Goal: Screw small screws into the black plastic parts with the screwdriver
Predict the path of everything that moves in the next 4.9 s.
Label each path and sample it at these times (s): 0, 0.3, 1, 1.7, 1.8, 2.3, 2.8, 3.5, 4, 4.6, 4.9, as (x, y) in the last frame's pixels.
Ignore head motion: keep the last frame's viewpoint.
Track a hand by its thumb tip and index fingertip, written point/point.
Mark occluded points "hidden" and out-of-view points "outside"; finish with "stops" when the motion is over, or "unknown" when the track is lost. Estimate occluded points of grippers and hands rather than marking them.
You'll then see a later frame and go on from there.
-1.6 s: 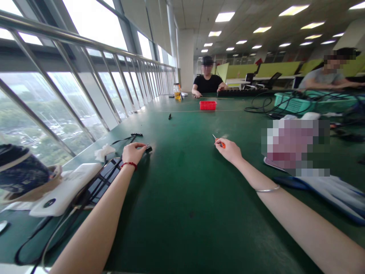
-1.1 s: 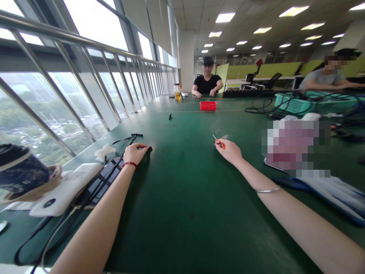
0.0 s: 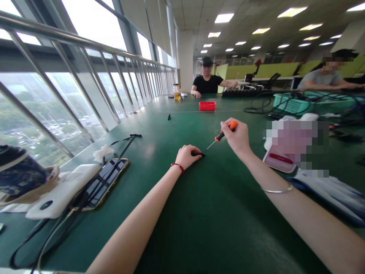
orange and black screwdriver: (221, 135) (220, 136) (219, 137) (219, 137) (220, 136) (218, 137) (213, 134) stops
right hand: (223, 123)/(225, 131) (219, 125)/(222, 133) (219, 126)/(222, 134) (220, 126)/(223, 134) (220, 125)/(223, 133) (217, 124)/(220, 134) (212, 122)/(215, 128) (210, 122)/(213, 129) (210, 125)/(211, 126) (211, 124)/(214, 127) (211, 123)/(214, 128)

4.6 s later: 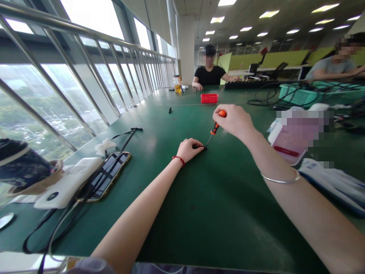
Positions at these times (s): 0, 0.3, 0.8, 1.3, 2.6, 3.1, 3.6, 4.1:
orange and black screwdriver: (216, 127) (216, 127) (215, 127) (216, 127) (215, 128) (214, 128) (209, 130) (209, 130)
right hand: (213, 115)/(216, 119) (213, 115)/(217, 120) (213, 118)/(216, 118) (213, 115)/(216, 122) (211, 116)/(216, 121) (211, 120)/(214, 118) (205, 119)/(209, 124) (206, 123)/(208, 122)

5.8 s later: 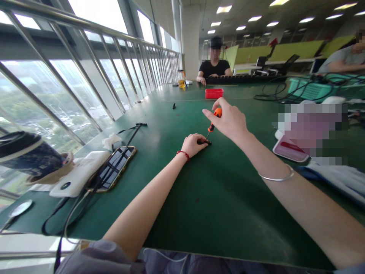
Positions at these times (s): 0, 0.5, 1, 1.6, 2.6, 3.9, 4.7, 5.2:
orange and black screwdriver: (213, 125) (211, 125) (211, 125) (211, 125) (217, 129) (212, 138) stops
right hand: (206, 112)/(213, 111) (206, 115)/(212, 111) (206, 118)/(211, 113) (204, 118)/(211, 114) (215, 134)/(214, 133) (210, 145)/(210, 143) stops

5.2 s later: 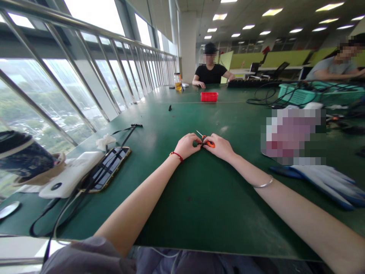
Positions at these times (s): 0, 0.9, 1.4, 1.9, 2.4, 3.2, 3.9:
orange and black screwdriver: (205, 139) (223, 145) (222, 145) (221, 143) (220, 146) (223, 137) (215, 141)
small black plastic part: (200, 145) (199, 144) (198, 144) (199, 144) (199, 144) (198, 143) (210, 148)
left hand: (200, 146)/(201, 145) (199, 146)/(199, 146) (199, 146)/(199, 146) (199, 146)/(200, 147) (198, 146)/(199, 146) (198, 144)/(199, 144) (208, 150)/(209, 149)
right hand: (204, 146)/(204, 145) (224, 146)/(224, 146) (222, 140)/(223, 145) (221, 140)/(227, 136) (219, 143)/(225, 135) (221, 143)/(218, 140) (213, 150)/(212, 148)

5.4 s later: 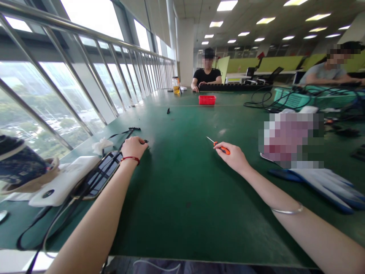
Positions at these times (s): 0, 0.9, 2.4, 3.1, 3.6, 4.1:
orange and black screwdriver: (218, 146) (218, 147) (228, 145) (220, 131) (208, 126) (229, 116)
small black plastic part: (145, 142) (141, 145) (198, 152) stops
left hand: (147, 145)/(145, 144) (141, 145)/(139, 144) (200, 153)/(199, 148) (189, 134)/(202, 128) (219, 147)/(226, 138) (199, 146)/(197, 145)
right hand: (218, 150)/(215, 150) (218, 152)/(215, 152) (230, 139)/(232, 144) (225, 132)/(224, 130) (219, 126)/(206, 126) (235, 98)/(233, 110)

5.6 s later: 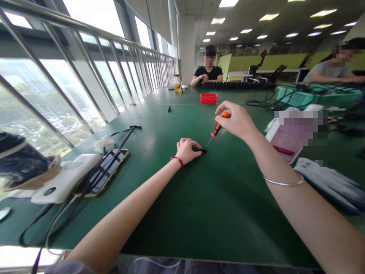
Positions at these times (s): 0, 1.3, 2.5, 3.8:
right hand: (216, 118)/(216, 117) (216, 116)/(218, 124) (214, 120)/(216, 119) (214, 121)/(216, 118)

